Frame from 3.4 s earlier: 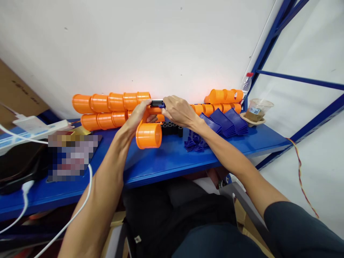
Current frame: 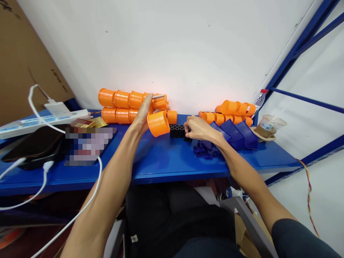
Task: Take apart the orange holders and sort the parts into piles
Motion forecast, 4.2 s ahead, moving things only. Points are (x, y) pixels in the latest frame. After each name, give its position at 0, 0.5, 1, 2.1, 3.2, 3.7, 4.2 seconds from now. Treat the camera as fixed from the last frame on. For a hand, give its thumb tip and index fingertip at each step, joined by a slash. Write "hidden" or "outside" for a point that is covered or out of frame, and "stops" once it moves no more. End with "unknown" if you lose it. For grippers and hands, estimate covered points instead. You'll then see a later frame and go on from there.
orange plastic holder: (159, 120) (159, 119) (158, 120) (181, 117) stops
orange plastic holder: (206, 118) (206, 118) (206, 118) (206, 118) (207, 118) (190, 101) (163, 122)
black foam sleeve: hidden hidden hidden hidden hidden (193, 88) (165, 98)
left hand: (152, 90)/(164, 97) (153, 90)/(164, 98) (155, 89)/(164, 98) (142, 86)/(152, 99) (150, 97)/(156, 102) (159, 94)/(163, 102) (163, 92)/(164, 105)
right hand: (189, 134)/(188, 135) (190, 131)/(189, 133) (172, 134)/(154, 117) (184, 124)/(180, 114) (205, 122)/(203, 113) (189, 115)/(187, 101) (169, 112)/(168, 110)

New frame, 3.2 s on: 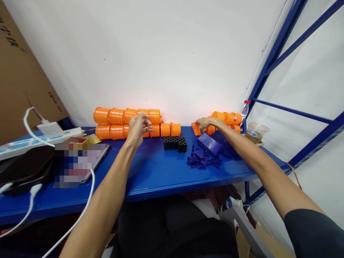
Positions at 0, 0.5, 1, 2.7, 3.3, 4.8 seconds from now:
orange plastic holder: (198, 129) (179, 116) (154, 137) hidden (153, 141) (150, 132)
blue plastic plate: hidden hidden (158, 119) (206, 141) hidden hidden
black foam sleeve: hidden (182, 103) (157, 114) hidden (161, 119) (176, 144)
left hand: (143, 113)/(149, 117) (152, 110)/(155, 117) (154, 109)/(157, 119) unknown
right hand: (197, 132)/(194, 123) (181, 127)/(178, 115) (161, 126)/(161, 124) (211, 153)/(216, 154) (187, 132)/(185, 133) (176, 144)/(175, 145)

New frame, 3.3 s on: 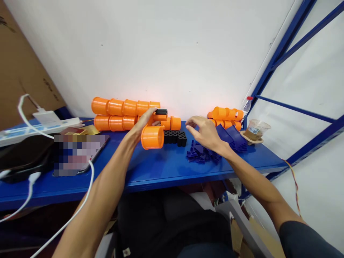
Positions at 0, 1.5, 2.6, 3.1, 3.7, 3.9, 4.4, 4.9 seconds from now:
orange plastic holder: (153, 133) (151, 124) (151, 124) (160, 113) (167, 108) stops
black foam sleeve: (161, 112) (176, 138) (176, 141) hidden hidden hidden hidden hidden
left hand: (158, 107)/(160, 113) (135, 93)/(147, 102) (136, 94)/(147, 102) (133, 93)/(145, 104) (126, 95)/(138, 105) (126, 95)/(139, 105) (129, 96)/(141, 107) (127, 101)/(142, 106)
right hand: (187, 125)/(185, 127) (176, 138)/(175, 139) (178, 134)/(173, 131) (165, 124)/(156, 106) (170, 112)/(167, 106) (169, 113)/(166, 104) (168, 115)/(166, 105) (205, 98)/(203, 91)

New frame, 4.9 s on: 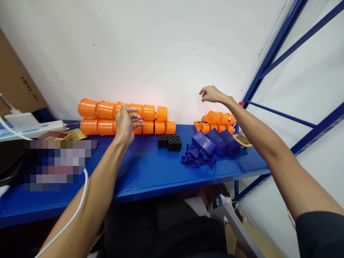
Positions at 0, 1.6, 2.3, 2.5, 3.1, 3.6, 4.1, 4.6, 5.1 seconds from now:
orange plastic holder: (213, 118) (142, 130) (153, 142) (149, 143) (137, 130) (139, 131) (140, 131) (141, 132) (143, 136)
blue plastic plate: hidden (147, 109) (159, 119) (161, 120) (213, 137) (205, 143) (205, 143) (205, 143) hidden
black foam sleeve: hidden (146, 106) (161, 117) (161, 117) (140, 106) (143, 108) (144, 108) (145, 109) (151, 112)
left hand: (120, 104)/(135, 110) (140, 104)/(151, 111) (159, 110)/(158, 122) (155, 111)/(159, 120) (133, 103)/(143, 108) (136, 104)/(144, 109) (138, 106)/(145, 107) (140, 106)/(144, 107) (148, 108)/(150, 114)
right hand: (200, 103)/(198, 95) (146, 137)/(133, 125) (163, 122)/(162, 120) (166, 120)/(164, 119) (212, 141)/(212, 145) (211, 168)/(212, 175) (210, 175)/(205, 172) (209, 172)/(206, 172) (188, 144)/(186, 149)

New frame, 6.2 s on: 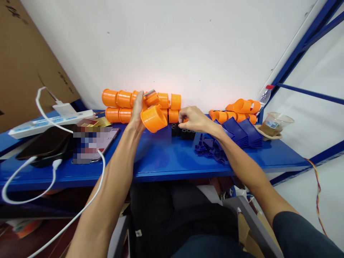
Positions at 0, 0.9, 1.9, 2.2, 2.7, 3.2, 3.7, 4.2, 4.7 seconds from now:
orange plastic holder: hidden (155, 117) (165, 111) (200, 101) (195, 116) stops
black foam sleeve: (181, 122) (179, 133) hidden hidden hidden hidden hidden hidden hidden
right hand: (183, 124)/(182, 125) (181, 131)/(180, 132) (171, 121)/(160, 102) (200, 110)/(197, 95) (196, 124)/(192, 112) (195, 122)/(192, 111) (214, 93)/(210, 91) (224, 94)/(216, 92) (229, 95)/(222, 94)

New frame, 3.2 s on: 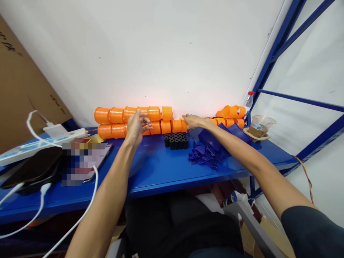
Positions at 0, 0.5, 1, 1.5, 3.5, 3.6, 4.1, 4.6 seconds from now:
orange plastic holder: (207, 123) (207, 123) (207, 123) (207, 123) (157, 132) (159, 134) (161, 141) (147, 134)
blue plastic plate: hidden hidden hidden hidden (153, 111) (155, 112) (166, 118) (195, 127)
black foam sleeve: hidden hidden hidden hidden (153, 109) (154, 110) (164, 117) (148, 110)
left hand: (140, 108)/(147, 115) (161, 139)/(161, 138) (165, 140)/(163, 144) (166, 141)/(164, 143) unknown
right hand: (187, 131)/(183, 120) (200, 102)/(197, 101) (209, 103)/(202, 102) (214, 103)/(208, 102) (160, 141)/(150, 131) (156, 133)/(154, 128) (169, 120)/(171, 119) (194, 124)/(196, 127)

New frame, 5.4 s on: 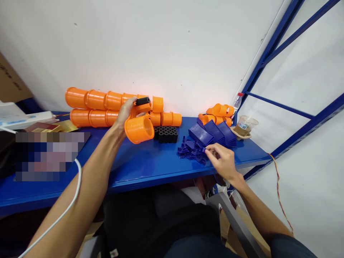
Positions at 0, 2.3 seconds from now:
right hand: (207, 149)/(205, 153) (189, 160)/(191, 160)

